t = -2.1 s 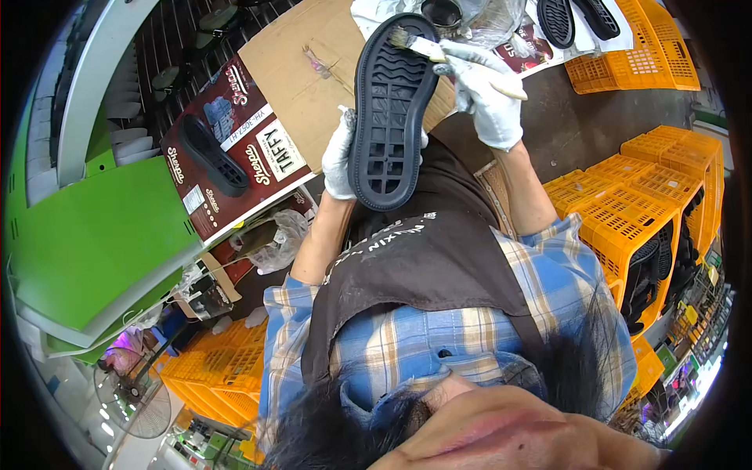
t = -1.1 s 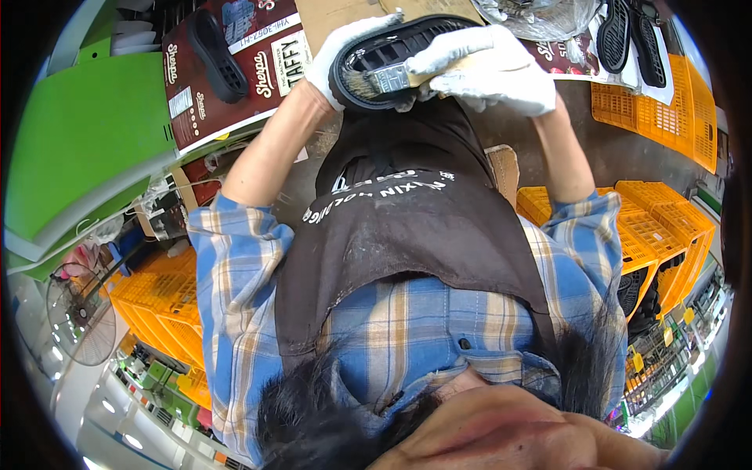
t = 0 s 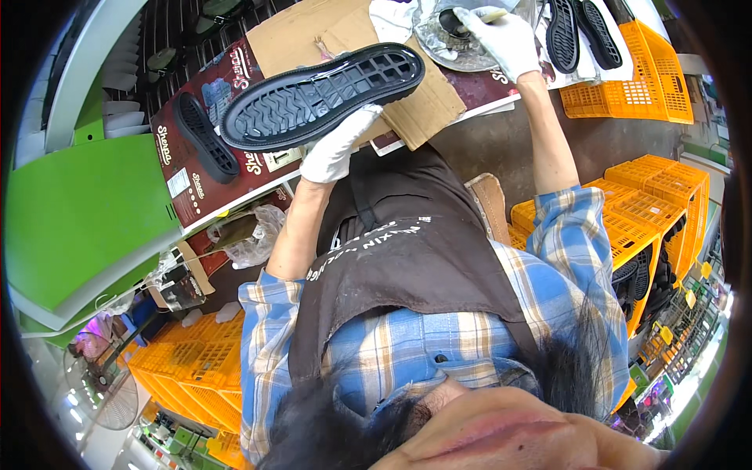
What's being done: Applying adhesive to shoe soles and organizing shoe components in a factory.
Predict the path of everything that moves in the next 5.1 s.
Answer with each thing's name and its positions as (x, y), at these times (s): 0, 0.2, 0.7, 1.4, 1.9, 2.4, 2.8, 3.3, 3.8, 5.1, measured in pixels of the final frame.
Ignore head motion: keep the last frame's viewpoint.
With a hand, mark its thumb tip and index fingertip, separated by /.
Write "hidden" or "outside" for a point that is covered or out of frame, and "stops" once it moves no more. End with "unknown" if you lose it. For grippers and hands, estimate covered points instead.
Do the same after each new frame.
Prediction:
black rubber shoe sole: (322, 95) (316, 96) (326, 97) (359, 119) (373, 118) (370, 112) (332, 84) (280, 102) (323, 117) (351, 119)
wooden-handled glue brush: (479, 19) (502, 43) (469, 74) (360, 107) (428, 112) (439, 53) (417, 97) (424, 61) (405, 111) (416, 99)
left hand: (366, 122)/(363, 95) (354, 115)/(354, 96) (390, 108)/(367, 70) (433, 137)/(418, 112) (339, 107)/(366, 94) (341, 108)/(352, 79) (310, 83)/(301, 59) (352, 105)/(335, 58) (310, 78)/(312, 53) (322, 116)/(331, 86)
right hand: (461, 17)/(467, 12) (488, 34)/(484, 30) (471, 68)/(460, 48) (371, 118)/(353, 109) (447, 128)/(423, 124) (422, 59)/(413, 49) (419, 110)/(400, 100) (413, 69)/(403, 63) (391, 121)/(377, 106) (409, 103)/(397, 95)

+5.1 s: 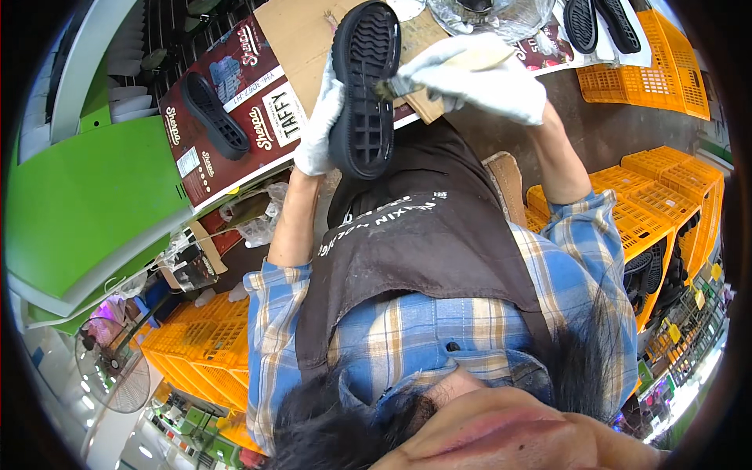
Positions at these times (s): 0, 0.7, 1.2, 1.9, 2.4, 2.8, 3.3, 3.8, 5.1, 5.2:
black rubber shoe sole: (365, 90) (363, 92) (339, 63) hidden hidden hidden hidden hidden hidden hidden
wooden-handled glue brush: (435, 69) (423, 56) (399, 107) (520, 46) (500, 59) (524, 13) (501, 1) (521, 44) (409, 106) (407, 107)
black rubber shoe sole: (215, 115) (215, 115) (215, 115) (215, 115) (215, 115) (211, 111) (251, 80) (389, 51) (379, 61) (384, 67)
left hand: (334, 86)/(345, 56) (328, 87)/(349, 65) (307, 73)/(339, 55) unknown
right hand: (427, 73)/(414, 66) (412, 65)/(399, 48) (404, 118)/(382, 102) (512, 46)/(504, 32) (488, 60)/(486, 46) (515, 9)/(511, 6) outside/(488, 1) (515, 51)/(511, 44) (421, 112)/(406, 98) (420, 115)/(403, 100)

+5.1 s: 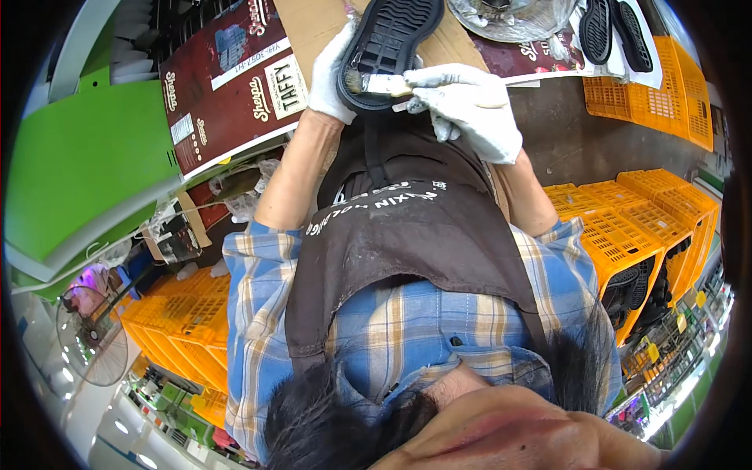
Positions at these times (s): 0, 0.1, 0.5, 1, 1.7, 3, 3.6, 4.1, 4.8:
wooden-handled glue brush: (414, 87) (412, 88) (394, 89) (460, 77) (469, 23) (428, 61) (465, 19) (444, 52) (460, 26)
black rubber shoe sole: (388, 42) (391, 49) (375, 89) (380, 95) (341, 37) (371, 71) (383, 80) (361, 42) (322, 65)
left hand: (349, 27)/(389, 26) (348, 28)/(383, 27) (375, 30)/(424, 75) (376, 50)/(405, 87) (430, 39)/outside (333, 48)/(389, 61) (346, 56)/(387, 60) (358, 45)/(341, 13) (377, 60)/(367, 16)
right hand: (426, 95)/(411, 80) (425, 97)/(408, 81) (421, 100)/(399, 90) (477, 88)/(455, 81) (478, 25)/(464, 9) (445, 81)/(418, 75) (450, 25)/(440, 17) (436, 58)/(420, 48) (452, 30)/(439, 25)

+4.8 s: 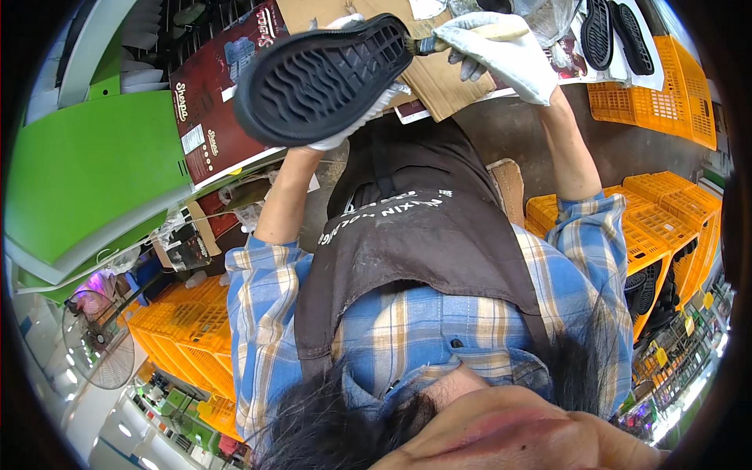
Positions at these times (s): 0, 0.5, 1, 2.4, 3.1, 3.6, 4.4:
wooden-handled glue brush: (463, 38) (440, 63) (440, 90) (455, 66) (450, 65) (438, 51) (461, 33)
black rubber shoe sole: (331, 80) (369, 88) (358, 77) (374, 94) (375, 98) (377, 86) (380, 95)
left hand: (383, 73)/(373, 30) (343, 44)/(351, 22) (335, 35)/(346, 16) (359, 86)/(372, 60) (339, 76)/(378, 79) (366, 92)/(354, 52) (343, 76)/(382, 69)
right hand: (455, 41)/(442, 37) (435, 61)/(424, 59) (449, 55)/(427, 65) (449, 56)/(437, 62) (429, 77)/(422, 59) (413, 54)/(412, 59) (440, 47)/(428, 33)

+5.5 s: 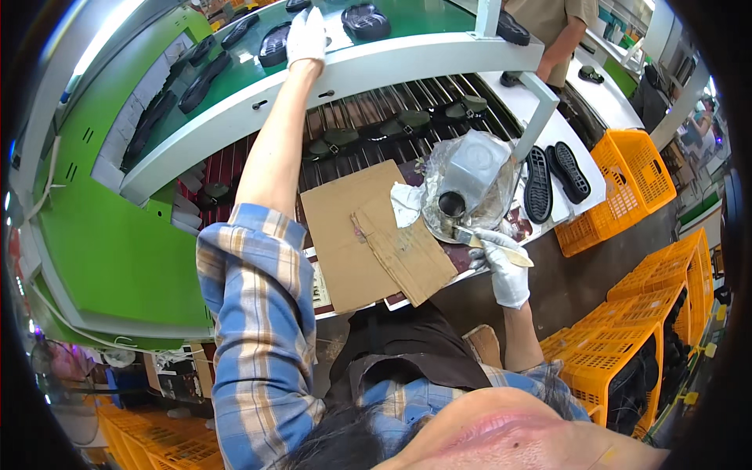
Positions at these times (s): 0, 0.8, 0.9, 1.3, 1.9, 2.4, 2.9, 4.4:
wooden-handled glue brush: (489, 246) (475, 196) (473, 194) (468, 187) (462, 187) (469, 187) (475, 189) (475, 189)
left hand: (305, 11)/(307, 13) (303, 88)/(288, 74) (302, 88)/(287, 72) (295, 90)/(282, 73) (294, 97)/(278, 76) (303, 92)/(288, 72) (297, 89)/(289, 76) (638, 262)/(639, 258)
right hand: (484, 242)/(475, 231) (468, 199)/(470, 195) (464, 202)/(465, 198) (459, 201)/(467, 208) (455, 195)/(467, 207) (466, 196)/(486, 216) (418, 273)/(421, 278) (636, 286)/(629, 286)

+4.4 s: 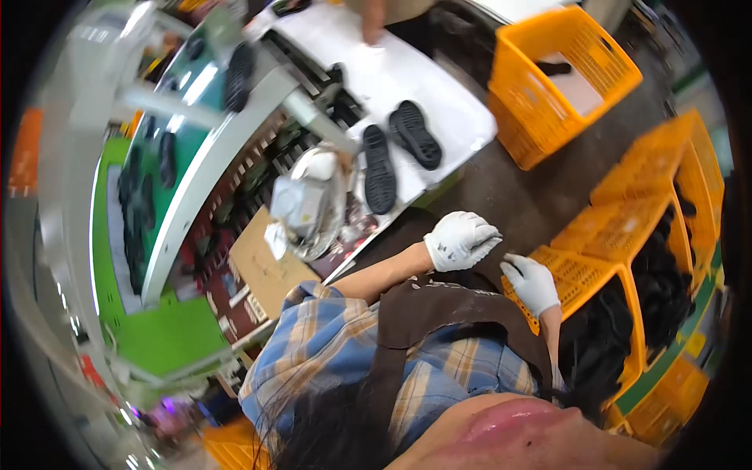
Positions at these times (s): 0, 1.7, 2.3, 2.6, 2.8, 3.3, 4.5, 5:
black rubber shoe sole: hidden hidden (676, 121) (574, 138) (512, 214) (437, 271) (365, 302) (374, 306)
left hand: (487, 245)/(488, 238) (609, 136)/(603, 132) (585, 146)/(581, 135) (528, 184)/(490, 154) (506, 246)/(482, 231) (423, 308)/(416, 306) (373, 311)/(366, 298) (380, 313)/(375, 301)
right hand: (500, 265)/(501, 257) (666, 178)/(665, 185) (690, 142)/(687, 143) (599, 134)/(588, 115) (540, 185)/(518, 169) (441, 243)/(422, 231) (338, 296)/(334, 287) (355, 306)/(351, 291)

